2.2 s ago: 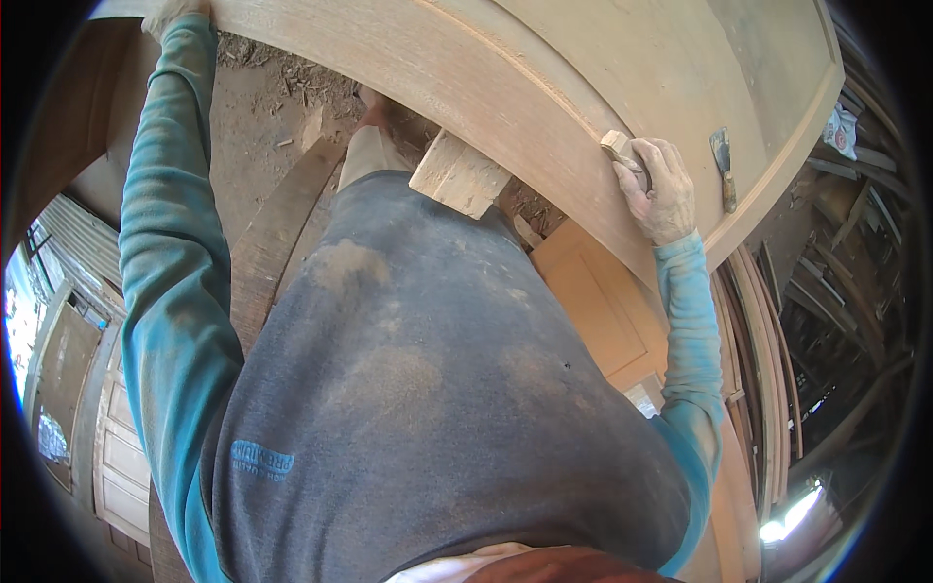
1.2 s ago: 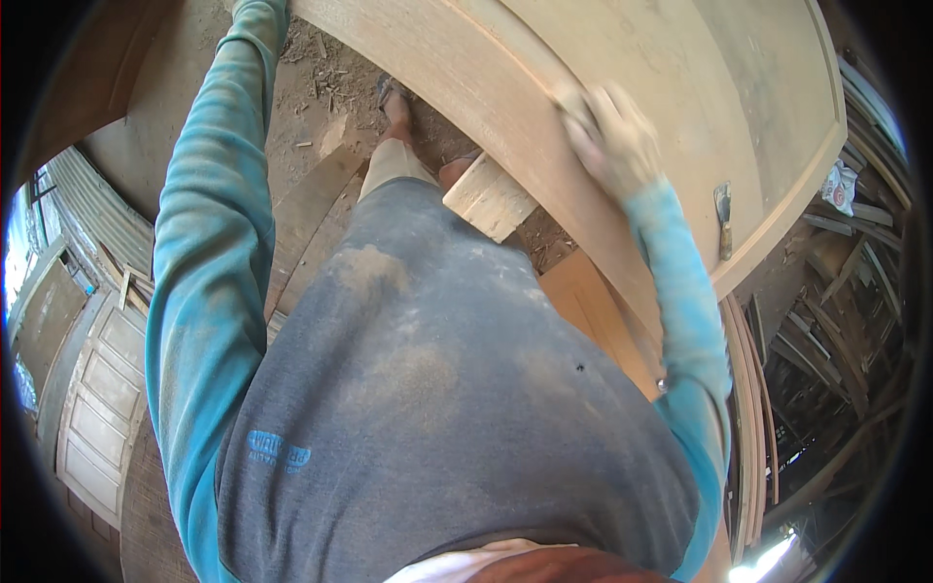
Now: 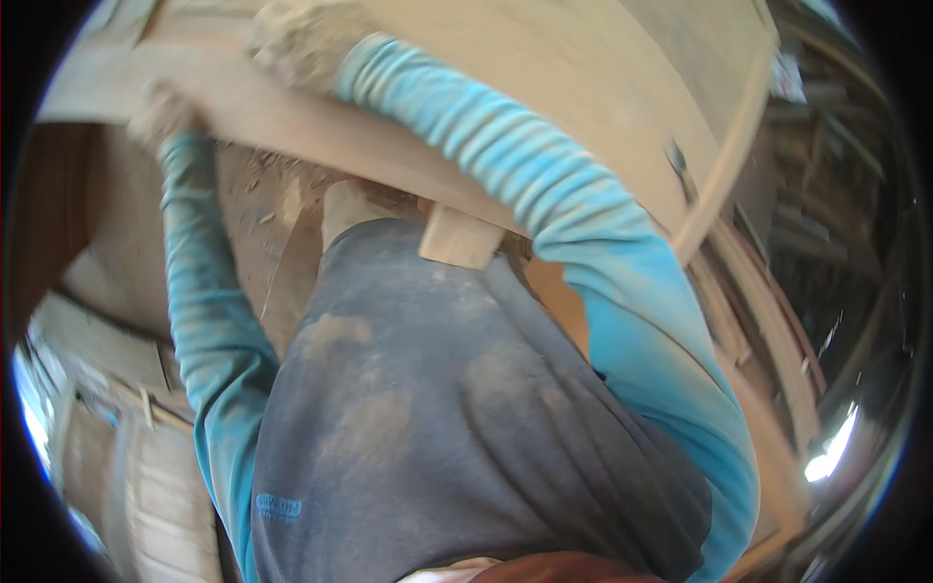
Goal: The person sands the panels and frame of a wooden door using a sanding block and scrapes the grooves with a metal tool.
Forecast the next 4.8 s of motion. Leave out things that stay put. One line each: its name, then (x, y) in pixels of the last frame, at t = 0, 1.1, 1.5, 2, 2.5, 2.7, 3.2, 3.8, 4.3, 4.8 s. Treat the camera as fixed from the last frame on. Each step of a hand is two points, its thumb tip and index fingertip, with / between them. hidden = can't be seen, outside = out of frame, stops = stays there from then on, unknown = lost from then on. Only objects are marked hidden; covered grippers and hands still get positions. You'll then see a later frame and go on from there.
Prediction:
wooden sanding block with sandpaper: hidden (656, 237) (665, 221) (682, 197) outside outside (101, 42) hidden hidden hidden
left hand: (170, 98)/(157, 96) (115, 89)/(115, 121) (123, 85)/(120, 121) (172, 98)/(155, 88) (170, 62)/(149, 98) (173, 74)/(154, 107) (78, 112)/(88, 116) unknown
right hand: (259, 56)/(261, 39) (650, 246)/(662, 233) (654, 225)/(666, 217) (670, 176)/(666, 177) (364, 0)/outside (328, 7)/outside (127, 40)/(135, 19) unknown

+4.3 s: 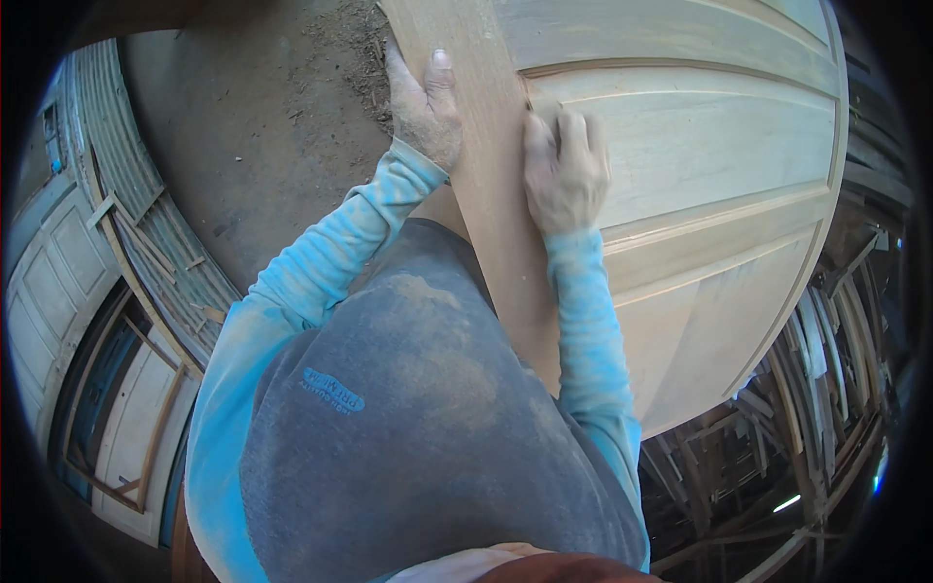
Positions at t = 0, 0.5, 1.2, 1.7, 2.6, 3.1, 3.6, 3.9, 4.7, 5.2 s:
wooden sanding block with sandpaper: (547, 115) (554, 136) (554, 128) (546, 89) (616, 124) (613, 170) stops
metal putty knife: (607, 446) (607, 446) (607, 446) (607, 446) (607, 446) (607, 446) (607, 446) (611, 432) (587, 317) (550, 125)
left hand: (447, 57)/(406, 27) (447, 50)/(427, 25) (446, 52)/(416, 21) (449, 53)/(421, 21) (447, 56)/(412, 20) (442, 20)/(424, 12) outside outside/(340, 7) (434, 37)/(447, 29) (442, 95)/(442, 92)
right hand: (527, 116)/(549, 121) (542, 160)/(565, 147) (543, 139)/(563, 130) (538, 105)/(563, 117) (599, 118)/(622, 130) (645, 335)/(658, 340) (596, 436)/(609, 436) (608, 427)/(616, 424) (553, 291)/(578, 269) (509, 213)/(530, 182)

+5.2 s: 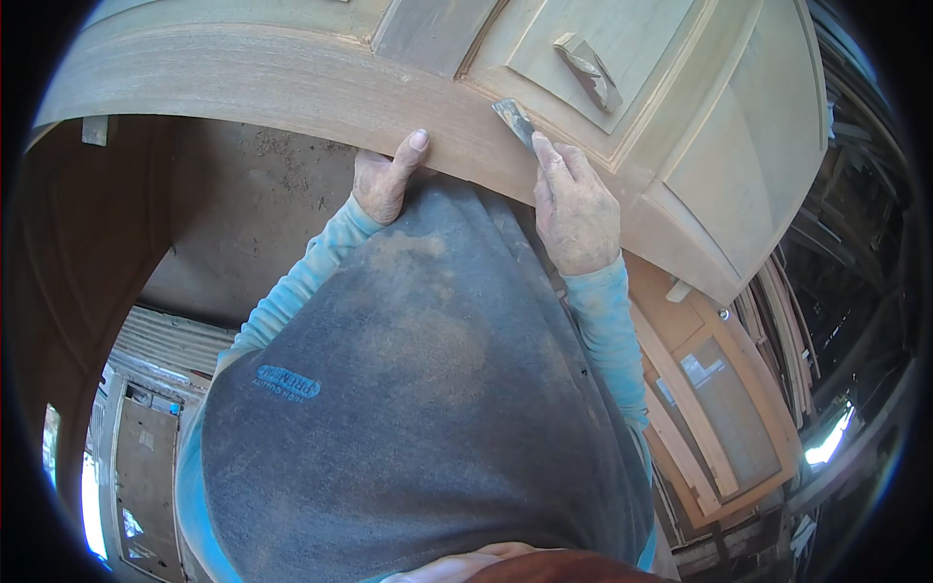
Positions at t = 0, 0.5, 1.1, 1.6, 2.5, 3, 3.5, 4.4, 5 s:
metal putty knife: (523, 131) (510, 118) (562, 145) (581, 162) (654, 213) (646, 177) (634, 160) (699, 192) (710, 198)
left hand: (422, 134)/(416, 120) (427, 143)/(423, 144) (460, 185)/(462, 160) (521, 100)/(539, 97) (463, 81)/(467, 78) (380, 175)/(376, 161) (401, 138)/(396, 130) (426, 122)/(429, 105) (557, 56)/(592, 34)
right hand: (548, 173)/(542, 138) (549, 179)/(545, 143) (571, 186)/(570, 155) (570, 182)/(568, 156) (614, 201)/(612, 182) (621, 183)/(616, 171) (623, 166)/(623, 166) (686, 200)/(685, 191) (674, 176)/(679, 162)

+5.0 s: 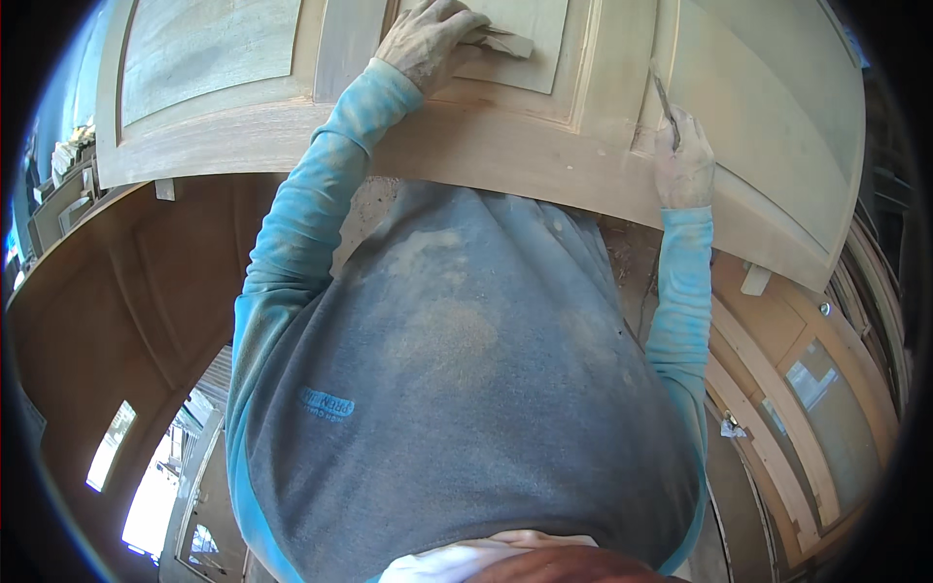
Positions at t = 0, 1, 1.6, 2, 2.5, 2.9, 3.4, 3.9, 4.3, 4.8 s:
wooden sanding block with sandpaper: (493, 39) (446, 33) (442, 37) (439, 39) (435, 42) (410, 46) (379, 54) (348, 63) (355, 64) (357, 64)
metal putty knife: (666, 108) (592, 140) (590, 134) (586, 136) (605, 115) (591, 134) (628, 93) (605, 132) (608, 144) (612, 143)
left hand: (470, 48)/(486, 14) (450, 32)/(446, 7) (452, 29)/(444, 6) (451, 29)/(443, 5) (450, 32)/(443, 6) (452, 31)/(444, 6) (449, 33)/(438, 6) (386, 33)/(372, 12) (382, 49)/(372, 26) (384, 50)/(372, 28)
right hand: (664, 122)/(667, 106) (625, 155)/(604, 133) (629, 148)/(605, 124) (632, 150)/(611, 131) (643, 141)/(628, 116) (631, 147)/(615, 127) (664, 130)/(649, 105) (633, 157)/(620, 119) (634, 168)/(624, 125) (627, 178)/(625, 133)

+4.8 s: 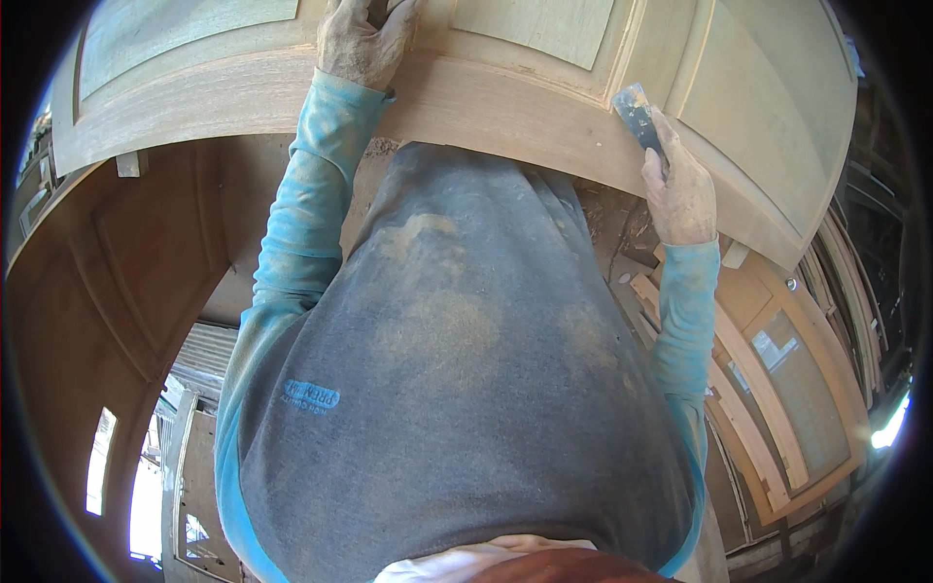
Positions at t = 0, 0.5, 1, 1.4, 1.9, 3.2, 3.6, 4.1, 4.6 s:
wooden sanding block with sandpaper: (379, 10) (283, 30) (434, 116) (549, 105) (559, 72) (587, 87) (560, 78) (564, 83) (549, 69)
metal putty knife: (643, 125) (688, 99) (658, 50) stops
left hand: outside (298, 35)/(277, 22) (417, 133)/(409, 94) (475, 125)/(469, 81) (223, 52)/(215, 57) (227, 46)/(223, 57) (229, 39)/(220, 58) stops
right hand: (651, 159)/(652, 115) (687, 122)/(699, 97) (592, 86)/(613, 47) (567, 122)/(570, 95) (558, 84)/(565, 61) (586, 92)/(590, 76) (555, 83)/(562, 69) (572, 94)/(570, 75) (554, 78)/(553, 60)

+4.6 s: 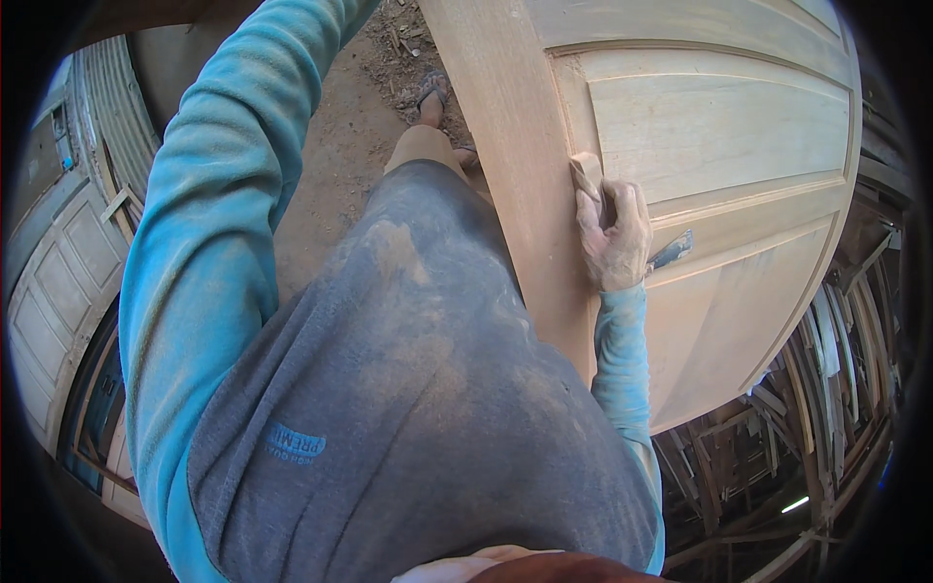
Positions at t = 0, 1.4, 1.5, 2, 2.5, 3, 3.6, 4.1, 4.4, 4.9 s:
wooden sanding block with sandpaper: (589, 181) (566, 104) (582, 170) (605, 234) (591, 237) (595, 232) (590, 148) outside outside outside
metal putty knife: (666, 255) (666, 255) (666, 255) (666, 255) (666, 255) (666, 255) (666, 255) (660, 262) (681, 212) outside
right hand: (584, 189)/(600, 180) (563, 119)/(585, 115) (573, 173)/(594, 168) (601, 233)/(619, 233) (590, 256)/(601, 255) (586, 235)/(602, 238) (588, 146)/(599, 140) (644, 264)/(670, 267) (662, 227)/(672, 218) outside

